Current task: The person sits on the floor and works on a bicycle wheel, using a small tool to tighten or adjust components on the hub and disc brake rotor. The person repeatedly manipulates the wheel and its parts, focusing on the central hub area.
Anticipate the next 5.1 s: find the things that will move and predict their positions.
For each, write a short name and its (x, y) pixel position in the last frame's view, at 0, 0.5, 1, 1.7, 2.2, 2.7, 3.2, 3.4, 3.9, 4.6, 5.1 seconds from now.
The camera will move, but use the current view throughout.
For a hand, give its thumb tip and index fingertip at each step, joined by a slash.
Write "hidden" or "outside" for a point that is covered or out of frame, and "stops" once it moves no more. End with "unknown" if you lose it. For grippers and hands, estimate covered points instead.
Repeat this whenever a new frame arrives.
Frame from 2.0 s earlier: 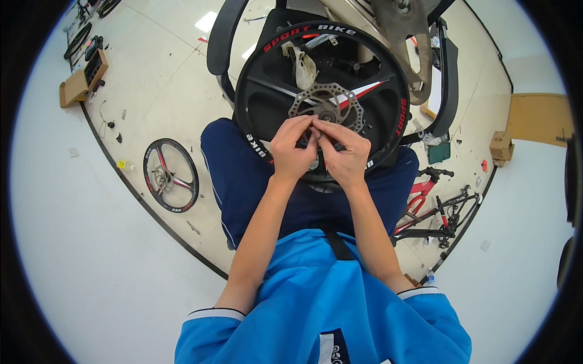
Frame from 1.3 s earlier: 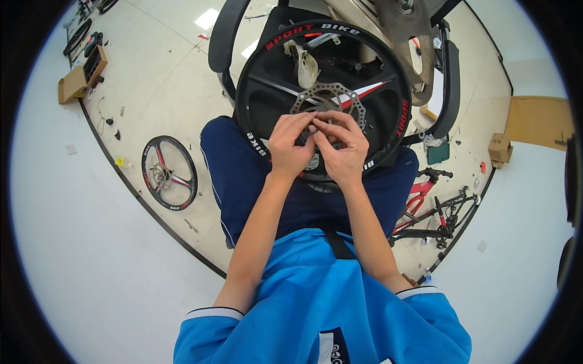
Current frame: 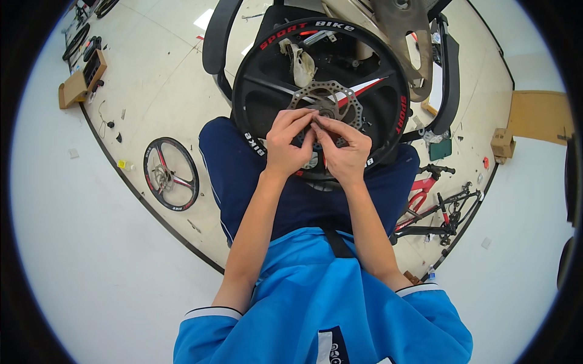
silver disc brake rotor: (325, 113) (325, 113) (325, 113) (325, 113) (325, 113) (323, 120) (331, 115) (334, 146) (329, 124) (327, 116) (327, 115)
black L-shaped hex key: hidden (324, 130) (350, 125) (347, 142) (362, 124) (357, 116) (368, 111) (369, 115) (372, 125) (364, 126) (359, 129)
left hand: (313, 127)/(315, 116) (312, 126)/(309, 116) (314, 120)/(314, 113) (339, 162)/(340, 154) (315, 132)/(309, 124) (273, 106)/(288, 118) (275, 104)/(292, 119) (274, 119)/(289, 130) (288, 118)/(289, 111) (299, 100)/(297, 95) (299, 97)/(297, 92)
right hand: (317, 128)/(318, 117) (312, 125)/(316, 116) (342, 117)/(344, 113) (348, 146)/(338, 150) (354, 130)/(360, 129) (352, 115)/(344, 118) (360, 112)/(349, 115) (366, 132)/(355, 136) (356, 127)/(354, 122) (350, 126)/(349, 126) (346, 127)/(344, 131)

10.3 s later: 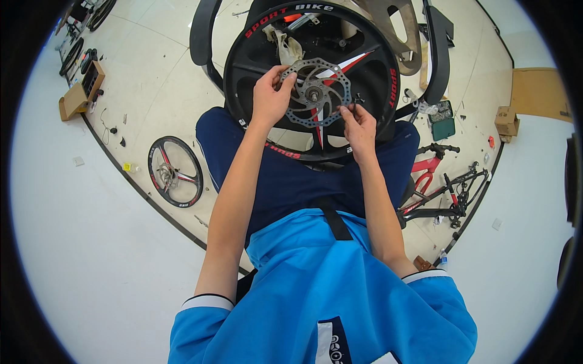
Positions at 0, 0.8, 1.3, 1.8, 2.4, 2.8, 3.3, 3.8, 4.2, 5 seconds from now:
black L-shaped hex key: (354, 108) (355, 107) (355, 106) (356, 107) (367, 104) (374, 103) (384, 101) (345, 81) (336, 76) (330, 77)
right hand: (342, 108)/(339, 112) (342, 106)/(340, 109) (342, 107)/(340, 110) (343, 105)/(341, 108) (344, 108)/(349, 108) (345, 112)/(348, 112) (366, 102)/(367, 100) (330, 88)/(331, 79) (327, 89)/(328, 79) (323, 89)/(328, 83)

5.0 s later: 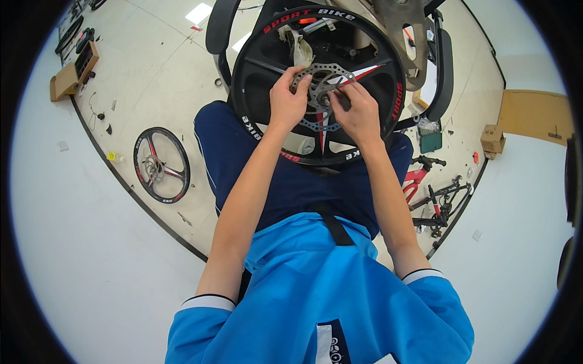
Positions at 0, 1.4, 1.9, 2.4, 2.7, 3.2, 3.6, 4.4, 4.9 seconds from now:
black L-shaped hex key: (341, 85) (338, 85) (339, 86) (339, 86) (339, 86) (339, 86) (340, 86) (380, 103) (364, 102)
right hand: (332, 95)/(338, 90) (330, 95)/(338, 93) (331, 95)/(339, 92) (331, 95)/(336, 89) (332, 96)/(337, 91) (331, 94)/(339, 93) (334, 95)/(340, 94) (366, 95)/(358, 93) (345, 96)/(344, 90)

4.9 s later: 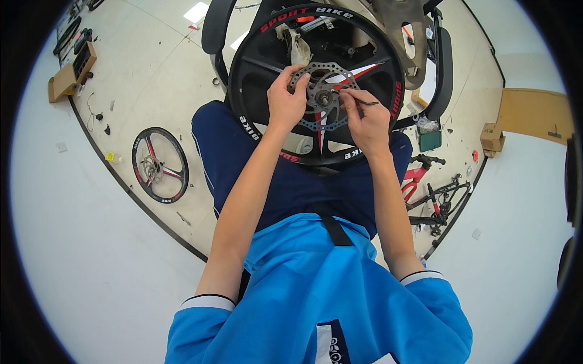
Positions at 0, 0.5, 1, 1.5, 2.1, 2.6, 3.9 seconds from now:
black L-shaped hex key: (363, 101) (350, 89) (353, 94) (337, 88) (334, 87) (334, 82) hidden
left hand: (307, 76)/(303, 70) (307, 76)/(303, 70) (306, 76)/(302, 69) (305, 76)/(301, 69) (300, 74)/(290, 63) (299, 96)/(281, 82) (337, 94)/(334, 81)
right hand: (343, 96)/(343, 90) (332, 101)/(335, 93) (332, 92)/(333, 87) (327, 93)/(336, 90) (322, 93)/(335, 93) (324, 89)/(332, 88) (329, 94)/(330, 88)

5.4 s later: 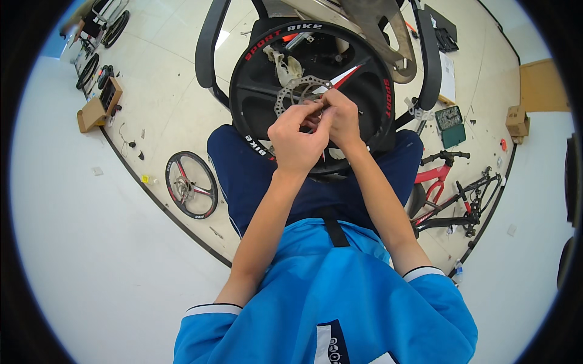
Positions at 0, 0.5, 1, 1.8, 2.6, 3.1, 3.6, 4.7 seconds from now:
black L-shaped hex key: hidden hidden hidden hidden hidden hidden (337, 126) (323, 83)
left hand: (329, 110)/(320, 101) (310, 113)/(310, 104) (310, 110)/(306, 101) (318, 118)/(318, 108) (312, 107)/(303, 105) (312, 123)/(326, 113) (317, 136)/(318, 126) (322, 99)/(317, 103)
right hand: (314, 108)/(323, 105) (309, 103)/(321, 104) (313, 110)/(311, 101) (314, 108)/(320, 105) (311, 109)/(311, 101) (320, 111)/(318, 104) (338, 129)/(345, 124) (330, 80)/(326, 70)

